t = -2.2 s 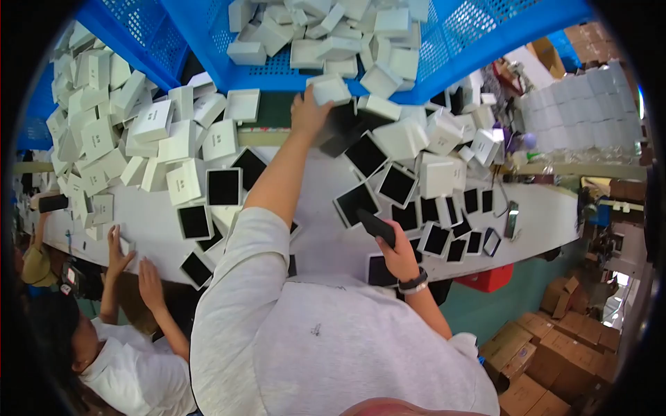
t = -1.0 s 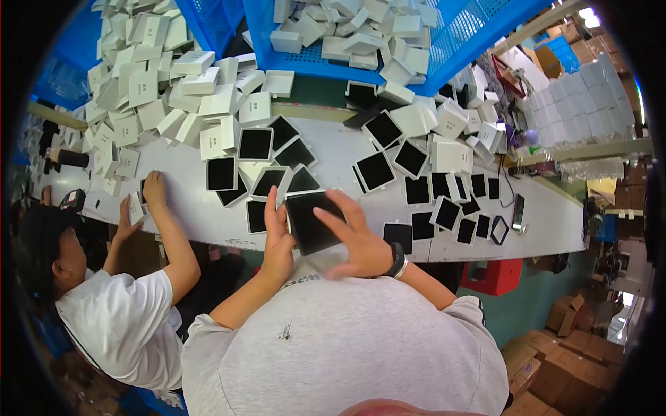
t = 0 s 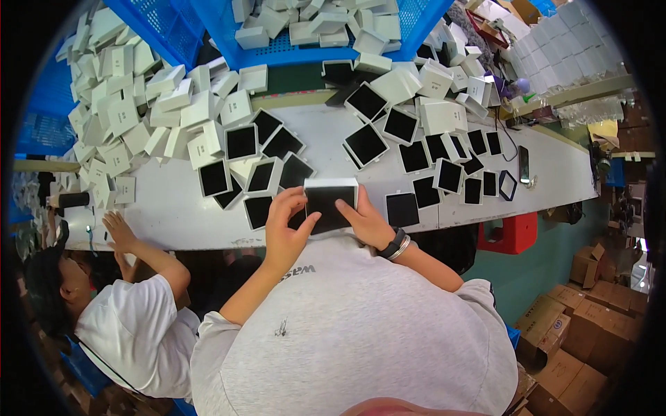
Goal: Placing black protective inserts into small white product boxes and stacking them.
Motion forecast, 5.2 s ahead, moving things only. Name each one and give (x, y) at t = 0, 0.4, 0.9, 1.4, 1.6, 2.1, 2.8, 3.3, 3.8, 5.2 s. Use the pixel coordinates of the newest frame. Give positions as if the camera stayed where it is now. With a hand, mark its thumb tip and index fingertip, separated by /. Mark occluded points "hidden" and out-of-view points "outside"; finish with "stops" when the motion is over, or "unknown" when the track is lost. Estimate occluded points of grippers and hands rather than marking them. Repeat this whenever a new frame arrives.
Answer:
white box tray: (331, 201) (326, 197) (329, 192) (320, 203) (318, 205) (210, 217) (210, 204) (210, 204) hidden hidden
black foam insert: (330, 208) (325, 202) (328, 200) (322, 206) (320, 208) (210, 217) (209, 204) (209, 204) hidden hidden
white printed box sleeve: hidden hidden hidden hidden hidden hidden (356, 55) (328, 179) (198, 204) (227, 194)
black foam insert: hidden hidden hidden hidden hidden hidden (375, 55) (372, 166) (399, 160) (366, 191)
left hand: (314, 215)/(306, 201) (304, 196)/(286, 178) (314, 217)/(306, 188) (297, 197)/(281, 172) (294, 199)/(282, 180) (204, 228)/(197, 228) (261, 195)/(253, 184) (325, 192)/(316, 166) (190, 209)/(188, 208) (350, 226)/(351, 221)
right hand: (338, 203)/(343, 186) (337, 202)/(336, 190) (332, 212)/(341, 172) (333, 208)/(334, 185) (330, 215)/(329, 190) (334, 95)/(340, 67) (375, 62)/(378, 56) (374, 177)/(364, 162) (406, 166)/(402, 157) (372, 181)/(381, 160)

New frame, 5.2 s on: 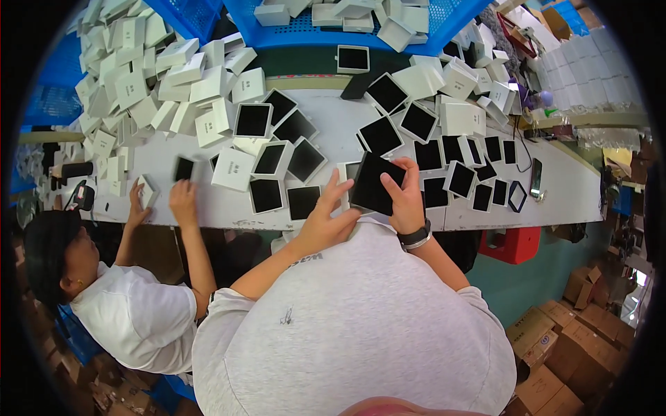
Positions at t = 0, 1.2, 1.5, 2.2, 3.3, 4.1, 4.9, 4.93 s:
black foam insert: (377, 184) (368, 219) (365, 217) (350, 210) (242, 176) (216, 182) stops
white box tray: (351, 177) (367, 208) (364, 208) (349, 206) (243, 176) (217, 182) stops
white box with black insert: (380, 136) (380, 136) (380, 136) (380, 136) (380, 136) (380, 136) (369, 181) (367, 181)
black foam insert: (411, 206) (411, 206) (411, 206) (411, 206) (407, 209) (399, 207) stops
left hand: (356, 218)/(358, 214) (359, 234)/(359, 188) (350, 205)/(355, 196) (339, 233)/(335, 179) (234, 179)/(239, 182) (346, 140)/(335, 114) (356, 186)/(345, 174) (354, 186)/(342, 175)
right hand: (384, 175)/(396, 153) (377, 208)/(375, 192) (370, 206)/(377, 183) (364, 217)/(367, 197) (408, 214)/(422, 192) (394, 220)/(412, 192) (399, 208)/(420, 191) (398, 210)/(418, 192)

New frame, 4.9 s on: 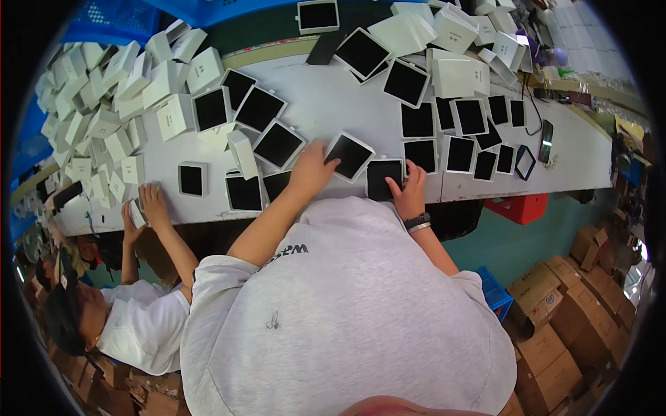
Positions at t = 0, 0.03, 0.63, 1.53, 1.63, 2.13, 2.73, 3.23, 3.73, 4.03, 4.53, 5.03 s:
white box with black insert: (349, 157) (346, 157) (354, 169) (198, 207) (189, 196) (171, 189) (171, 189) (171, 189) hidden hidden hidden hidden
white box with black insert: hidden hidden hidden (236, 185) (192, 179) stops
black foam insert: (385, 179) (384, 178) (378, 188) (332, 159) (317, 158) (279, 167) (330, 162) (410, 159) (434, 131) (337, 137) (325, 193) (345, 199)
white box tray: hidden hidden hidden hidden hidden hidden hidden hidden outside (335, 122) (319, 179) (338, 186)
left hand: (337, 162)/(323, 149) (334, 162)/(319, 150) (351, 169)/(343, 150) (207, 209)/(205, 204) (197, 199)/(197, 196) (276, 199)/(252, 178) (280, 168)/(273, 144) outside (315, 3)/outside (311, 156)/(325, 150) (286, 177)/(289, 153) (324, 197)/(303, 168)
right hand: (387, 180)/(410, 160) (386, 182)/(409, 161) (384, 191)/(391, 162) (347, 159)/(356, 144) (331, 158)/(342, 144) (297, 172)/(304, 162) (353, 171)/(347, 147) (417, 176)/(416, 151) (440, 154)/(451, 143) (372, 156)/(357, 144) (363, 198)/(336, 184) (350, 190)/(362, 168)

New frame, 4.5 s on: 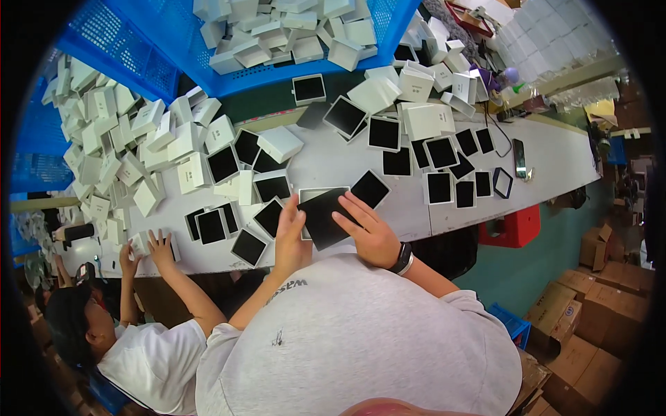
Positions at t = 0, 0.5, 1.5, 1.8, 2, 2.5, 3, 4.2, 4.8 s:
black foam insert: (328, 217) (345, 229) (322, 208) (322, 205) (320, 211) (308, 202) hidden hidden hidden
white box tray: (323, 208) (338, 218) (320, 204) (321, 202) (319, 208) (308, 202) hidden hidden hidden
black foam insert: hidden hidden (311, 114) (311, 114) (311, 114) (353, 133) (352, 169) (349, 209) (305, 195)
white box tray: hidden hidden hidden hidden hidden (236, 58) (297, 148) (348, 205) (305, 195)
left hand: (296, 212)/(297, 196) (327, 233)/(309, 210) (326, 216)/(309, 200) (330, 224)/(308, 199) (317, 225)/(300, 197) (244, 61)/(240, 45) (287, 136)/(282, 131) (350, 224)/(331, 196) (290, 187)/(281, 164)
right hand: (360, 226)/(337, 213) (349, 224)/(357, 208) (335, 202)/(337, 185) (335, 207)/(336, 190) (326, 140)/(324, 123) (359, 138)/(364, 124) (365, 171)/(365, 157) (361, 197)/(361, 186) (432, 112)/(429, 116)

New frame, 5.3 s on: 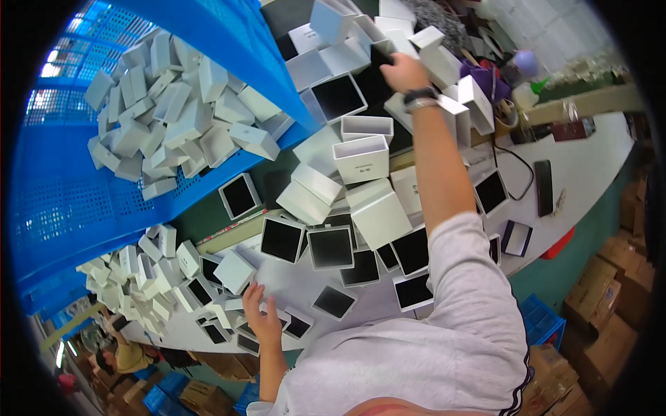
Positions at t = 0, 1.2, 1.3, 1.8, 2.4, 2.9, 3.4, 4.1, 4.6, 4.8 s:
black foam insert: hidden (448, 128) (441, 155) (411, 253) (376, 272) (332, 302) (286, 296) (339, 307) stops
white box tray: hidden hidden hidden (234, 126) (302, 182) (317, 275) (288, 287) (338, 301) stops
left hand: (270, 299)/(262, 288) (229, 228)/(219, 219) (227, 191)/(214, 179) (255, 145)/(235, 123) (272, 213)/(260, 195) (289, 328)/(282, 305) (282, 342)/(281, 309) (333, 347)/(303, 320) (340, 360)/(299, 328) (336, 353)/(304, 324)
right hand: (388, 65)/(388, 67) (458, 137)/(458, 121) (445, 164)/(446, 143) (407, 268)/(428, 241) (379, 305)/(382, 272) (331, 338)/(330, 313) (328, 368)/(331, 354) (372, 359)/(369, 326) (356, 348)/(363, 316) (355, 345)/(363, 316)

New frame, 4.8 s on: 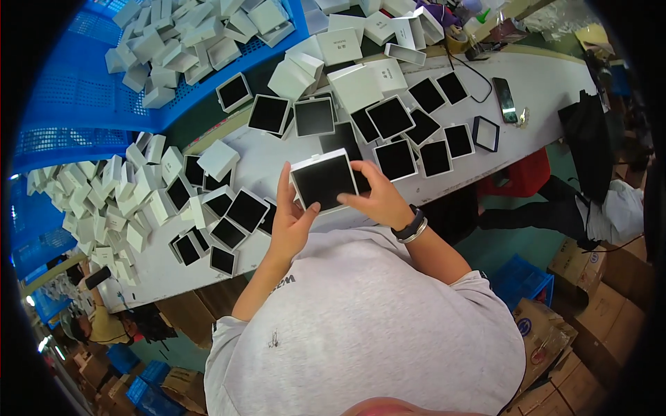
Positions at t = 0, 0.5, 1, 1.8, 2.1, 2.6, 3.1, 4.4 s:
black foam insert: (325, 183) (265, 172) (265, 172) (265, 172) (265, 172) (265, 172) (265, 172) hidden
white box tray: (324, 180) (265, 172) (265, 172) (265, 172) (265, 172) (265, 172) (265, 172) hidden
black foam insert: hidden (370, 150) (332, 61) (289, 70) (267, 63) (120, 183) (293, 179) (288, 150)
black foam insert: hidden hidden hidden (264, 103) (251, 101) (131, 248) (144, 219) (240, 163)
bunch of white box sleeves: (293, 76) (293, 76) (293, 76) (255, 83) (231, 82) (119, 212) hidden hidden
left hand: (320, 209)/(288, 164) (253, 173)/(248, 145) (270, 99)/(269, 74) (258, 107)/(257, 101) (239, 112)/(237, 108) (131, 248)/(133, 244) (139, 219)/(139, 221) (220, 172)/(231, 145)
right hand: (341, 199)/(348, 167) (370, 161)/(372, 142) (324, 91)/(336, 60) (275, 88)/(288, 68) (256, 89)/(264, 63) (134, 213)/(125, 184) (298, 194)/(289, 185) (292, 146)/(302, 108)

